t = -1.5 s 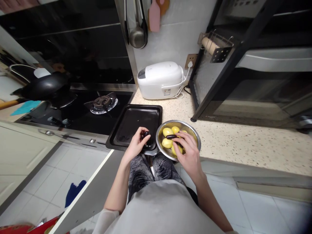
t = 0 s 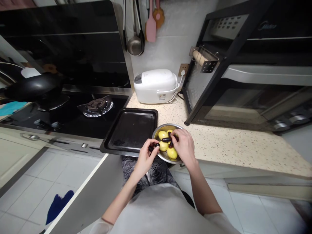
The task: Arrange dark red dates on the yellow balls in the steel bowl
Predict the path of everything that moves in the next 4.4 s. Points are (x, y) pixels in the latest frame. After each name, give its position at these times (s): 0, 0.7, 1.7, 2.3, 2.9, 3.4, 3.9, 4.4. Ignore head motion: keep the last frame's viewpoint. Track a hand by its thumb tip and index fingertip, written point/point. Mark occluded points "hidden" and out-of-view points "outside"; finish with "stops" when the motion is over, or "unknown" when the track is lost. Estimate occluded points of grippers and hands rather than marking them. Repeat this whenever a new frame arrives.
handful of dark red dates: (153, 147) (156, 148) (155, 148) (155, 149) (156, 149) (162, 143) (170, 141) (170, 142)
left hand: (159, 146)/(159, 144) (161, 148)/(160, 144) (159, 149)/(161, 146) (160, 148)/(161, 146) (161, 149)/(161, 146) (162, 147)/(166, 140) (168, 144)/(172, 141) (166, 145)/(172, 142)
right hand: (174, 135)/(170, 137) (163, 149)/(158, 144) (186, 143)/(183, 141) (183, 144)/(178, 140) (185, 142)/(179, 139) (176, 144)/(172, 138) (176, 145)/(172, 140) (177, 144)/(173, 140)

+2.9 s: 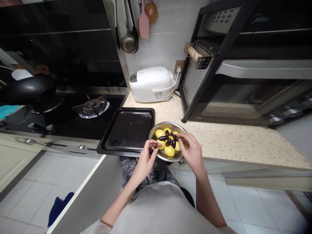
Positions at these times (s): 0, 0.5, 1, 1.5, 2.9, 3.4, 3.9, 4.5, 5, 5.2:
handful of dark red dates: (153, 148) (159, 142) (167, 139) (166, 140) (167, 139) (166, 139) (169, 139) (170, 139) stops
left hand: (158, 148)/(158, 144) (159, 145)/(163, 138) (165, 142)/(168, 139) (163, 143)/(169, 140) (166, 151)/(164, 135) (163, 151)/(163, 138) (163, 151)/(163, 139) (167, 149)/(167, 136) (178, 152)/(178, 131) (180, 150)/(181, 136)
right hand: (181, 140)/(176, 137) (173, 142)/(169, 136) (173, 143)/(168, 138) (173, 142)/(169, 138) (172, 140)/(170, 138) (172, 137)/(168, 135) (185, 134)/(181, 133) (189, 136)/(185, 135) stops

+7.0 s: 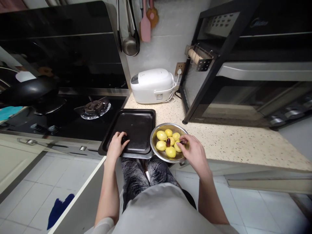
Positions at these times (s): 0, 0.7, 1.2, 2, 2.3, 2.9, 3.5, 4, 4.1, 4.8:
yellow ball: (161, 136) (161, 136) (161, 136) (161, 136) (161, 136) (161, 136) (161, 136) (161, 136) (162, 136) (163, 143)
handful of dark red dates: (123, 138) (123, 143) (116, 142) stops
dark red date: (183, 142) (172, 143) (158, 147) hidden hidden hidden hidden hidden hidden hidden
left hand: (128, 140)/(127, 137) (130, 143)/(129, 136) (155, 143)/(160, 138) (120, 139)/(123, 136) (120, 139)/(122, 135) (139, 138)/(141, 130) (129, 136)/(131, 137) (129, 137)/(131, 136) (134, 137)/(137, 132) (160, 147)/(165, 137)
right hand: (179, 142)/(179, 141) (167, 143)/(167, 141) (154, 147)/(151, 146) (176, 136)/(175, 134) (177, 136)/(175, 134) (162, 137)/(163, 133) (163, 136)/(163, 133) (162, 137)/(162, 134) (162, 138)/(163, 134) (158, 143)/(159, 140)

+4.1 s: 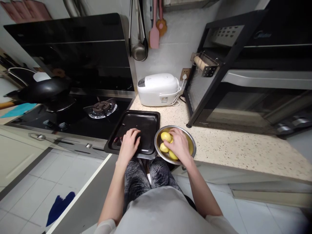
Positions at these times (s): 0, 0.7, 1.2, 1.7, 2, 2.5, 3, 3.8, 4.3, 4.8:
yellow ball: (166, 137) (167, 144) (151, 117) (154, 117) stops
yellow ball: (164, 148) (164, 147) (164, 147) (164, 147) (165, 146) (167, 136) (151, 125) (154, 122) stops
left hand: (139, 137)/(141, 132) (164, 148)/(169, 139) (152, 121)/(151, 116) (155, 120)/(155, 115) (154, 120)/(154, 113) (163, 135)/(164, 128) (155, 128)/(151, 121) (153, 127)/(156, 120) (156, 132)/(157, 124) (162, 145)/(165, 137)
right hand: (166, 139)/(167, 136) (162, 144)/(163, 141) (165, 149)/(162, 141) (166, 150)/(159, 143) (166, 149)/(161, 142) (166, 140)/(169, 133) (174, 140)/(171, 139) (178, 141)/(177, 139) (172, 144)/(172, 140) (170, 144)/(171, 141)

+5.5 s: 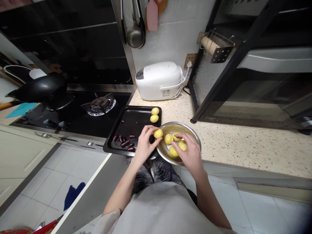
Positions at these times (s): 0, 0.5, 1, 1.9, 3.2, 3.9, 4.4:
steel bowl: (178, 143) (178, 143) (178, 143) (178, 142) (134, 117) (178, 118) (180, 144)
yellow ball: (158, 133) (150, 132) (152, 137) stops
yellow ball: (174, 151) (175, 152) (173, 143) (148, 144) (141, 147) stops
yellow ball: (182, 146) (182, 146) (182, 146) (182, 146) (182, 146) (182, 146) (147, 137)
yellow ball: (169, 139) (169, 139) (169, 139) (169, 139) hidden (143, 127) hidden
left hand: (161, 137)/(160, 131) (151, 136)/(152, 131) (153, 140)/(155, 134) (152, 146)/(152, 140) (143, 124)/(142, 119) (145, 125)/(147, 125) (149, 132)/(149, 129)
right hand: (173, 140)/(174, 139) (175, 154)/(173, 148) (173, 145)/(172, 140) (191, 142)/(192, 145) (145, 122)/(135, 115) (194, 121)/(191, 121) (193, 142)/(191, 140)

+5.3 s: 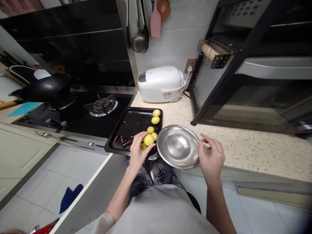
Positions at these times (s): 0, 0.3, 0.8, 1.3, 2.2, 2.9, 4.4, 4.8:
yellow ball: (144, 146) (144, 146) (144, 146) (144, 146) (142, 146) (166, 154) (169, 145) (169, 145)
yellow ball: (149, 140) (166, 151) (178, 140) (179, 138) (179, 139) (179, 139) (186, 146) (182, 141)
left hand: (155, 143)/(150, 133) (168, 157)/(168, 143) (172, 162)/(175, 153) (172, 162)/(174, 154) (147, 147)/(144, 143) (167, 160)/(166, 148) (169, 164)/(169, 161) (151, 143)/(153, 137)
right hand: (201, 142)/(199, 136) (164, 153)/(164, 142) (176, 142)/(178, 136) (179, 138)/(180, 133) (184, 139)/(184, 134) (166, 158)/(166, 150) (188, 148)/(185, 143) (189, 146)/(187, 143)

